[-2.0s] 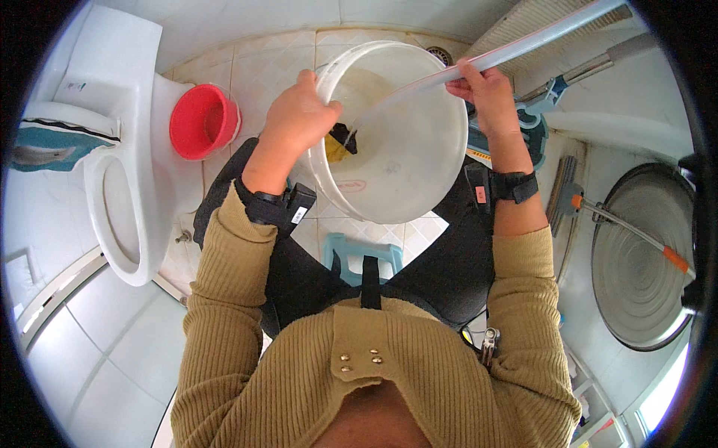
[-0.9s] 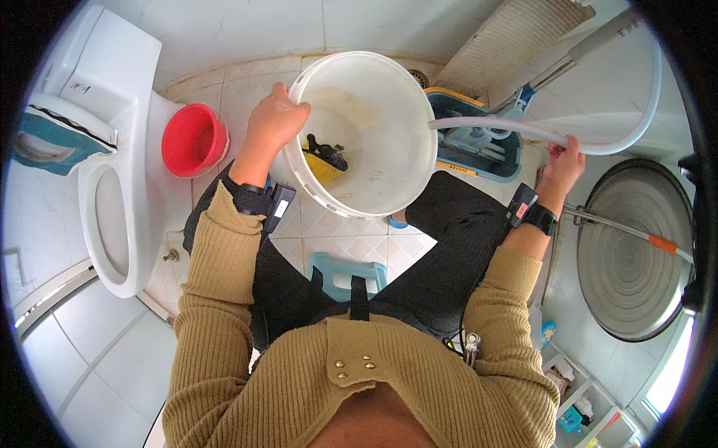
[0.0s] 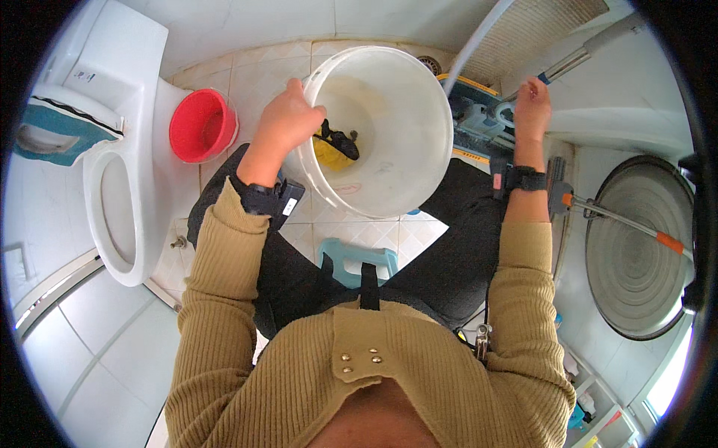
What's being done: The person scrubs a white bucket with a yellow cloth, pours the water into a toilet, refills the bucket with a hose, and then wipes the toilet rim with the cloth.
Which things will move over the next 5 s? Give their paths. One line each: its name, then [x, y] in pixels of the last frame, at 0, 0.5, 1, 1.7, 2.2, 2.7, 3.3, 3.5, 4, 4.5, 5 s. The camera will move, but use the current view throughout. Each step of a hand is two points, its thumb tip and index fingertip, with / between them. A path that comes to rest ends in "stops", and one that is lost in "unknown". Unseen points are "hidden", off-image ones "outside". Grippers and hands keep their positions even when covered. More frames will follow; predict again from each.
white plastic bucket: [372, 132] [381, 142] [377, 140] [390, 144] [398, 154] stops
yellow cloth with black trim: [334, 147] [336, 146] [360, 142] [342, 122] [396, 132] stops
left hand: [318, 108]/[300, 93] [326, 127]/[311, 105] [310, 121]/[306, 101] [326, 121]/[334, 93] [336, 122]/[339, 98] [331, 123]/[333, 102] unknown
right hand: [516, 82]/[519, 79] [327, 143]/[323, 128] [350, 147]/[355, 144] [304, 153]/[302, 153] [347, 147]/[347, 140] [333, 163]/[323, 157] [328, 161]/[321, 157] [335, 171]/[335, 171] [329, 176]/[331, 174] [331, 173]/[328, 172] [334, 178]/[334, 175]

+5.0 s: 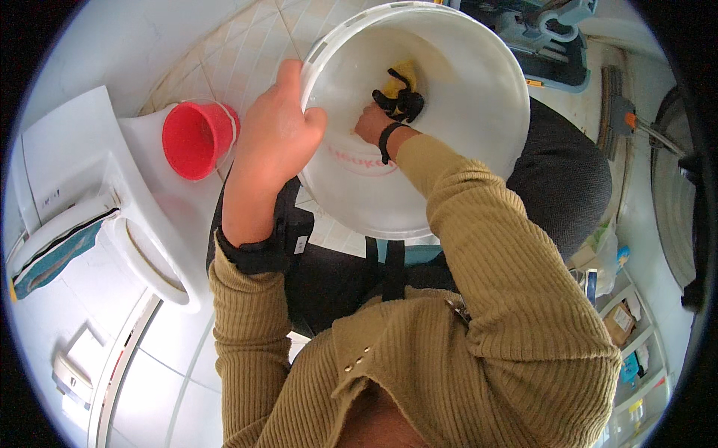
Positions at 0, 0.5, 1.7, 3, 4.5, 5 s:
white plastic bucket: [412, 118] [412, 115] [410, 111] [398, 150] [399, 144] [400, 144]
yellow cloth with black trim: [399, 94] [399, 94] [399, 94] [382, 104] [382, 114] [382, 114]
left hand: [308, 107]/[298, 78] [305, 109]/[295, 74] [302, 107]/[294, 73] [342, 105]/[333, 65] [344, 92]/[341, 55] [345, 94]/[342, 58]
right hand: [359, 133]/[360, 128] [342, 111]/[337, 106] [337, 103]/[327, 97] [378, 106]/[378, 95] [342, 142]/[339, 140] [346, 142]/[350, 137]

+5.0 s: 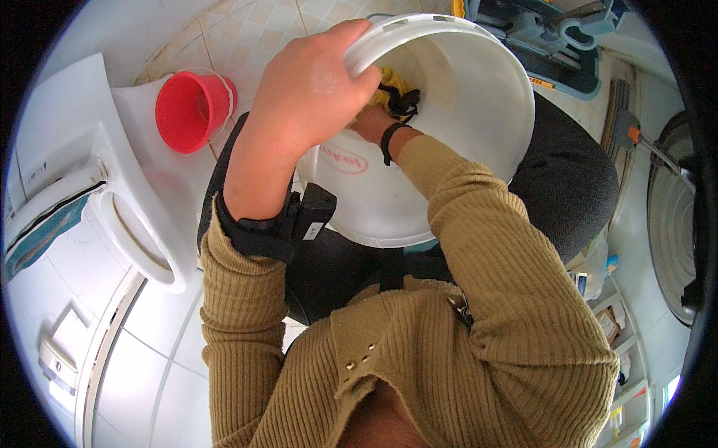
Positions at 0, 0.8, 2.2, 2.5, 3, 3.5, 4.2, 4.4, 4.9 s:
right hand: [345, 123]/[350, 118] [346, 127]/[353, 122] [332, 131]/[343, 121] [335, 129]/[338, 120] [324, 119]/[323, 112] [324, 121]/[336, 115] stops

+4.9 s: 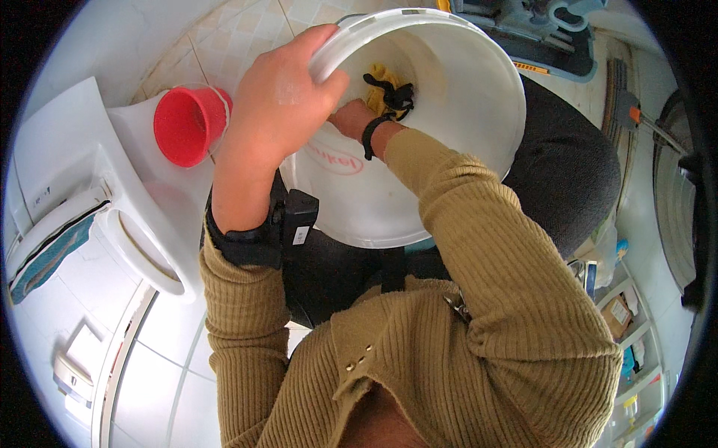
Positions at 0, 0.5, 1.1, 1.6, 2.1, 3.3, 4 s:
yellow cloth with black trim: [387, 92] [387, 92] [387, 92] [387, 92] [387, 92] [387, 92] [372, 110]
right hand: [320, 120]/[331, 112] [319, 119]/[324, 113] [323, 117]/[322, 111] [316, 116]/[328, 112] [315, 114]/[324, 109] [344, 118]/[343, 112] [374, 89]/[374, 80]

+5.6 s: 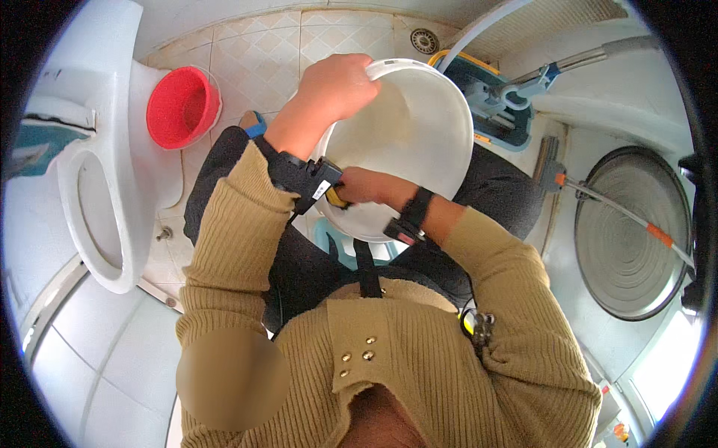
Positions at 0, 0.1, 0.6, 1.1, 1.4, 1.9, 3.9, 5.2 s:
white plastic bucket: [389, 146] [390, 148] [385, 153] [380, 153] [381, 152] [382, 153] [382, 157] [383, 159]
yellow cloth with black trim: [338, 195] [355, 207] [387, 119] [364, 142] [347, 148] stops
left hand: [373, 80]/[370, 70] [378, 83]/[375, 75] [363, 84]/[363, 78] [364, 87]/[364, 79] [364, 82]/[361, 80] [361, 83]/[358, 81] [370, 86]/[366, 83] [365, 89]/[360, 86]
right hand: [340, 197]/[333, 194] [381, 214]/[368, 211] [418, 121]/[418, 117] [383, 169]/[377, 164] [387, 214]/[374, 211] [395, 204]/[388, 205] [366, 213]/[365, 213] [374, 186]/[373, 177]

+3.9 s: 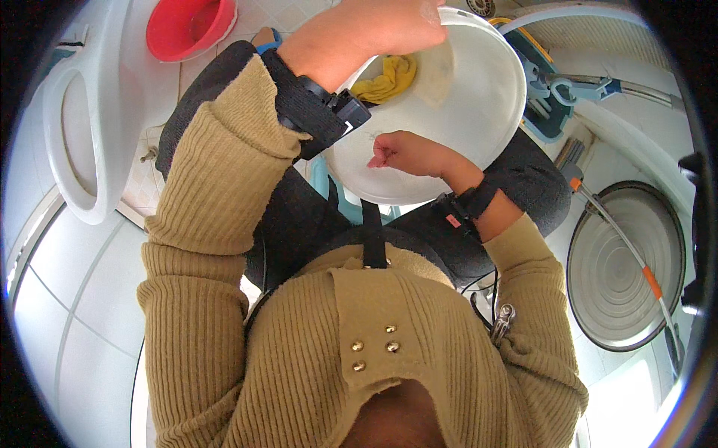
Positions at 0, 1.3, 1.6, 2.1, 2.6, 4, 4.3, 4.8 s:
white plastic bucket: [423, 105] [422, 108] [418, 111] [405, 98] [402, 83] [414, 92] [417, 96] [411, 87]
yellow cloth with black trim: [384, 81] [384, 81] [384, 81] [384, 81] hidden [439, 118] [364, 157] [439, 67]
left hand: [432, 22]/[425, 18] [423, 24]/[416, 20] [421, 34]/[419, 26] [425, 41]/[422, 28] [428, 44]/[423, 34] [428, 11]/[410, 4] [440, 19]/[418, 3] outside/[388, 1]
right hand: [379, 161]/[378, 161] [395, 133]/[396, 124] [394, 113]/[398, 110] [391, 83]/[390, 78] [340, 85]/[341, 74] [452, 143]/[439, 131] [363, 149]/[355, 129] [433, 56]/[434, 52]

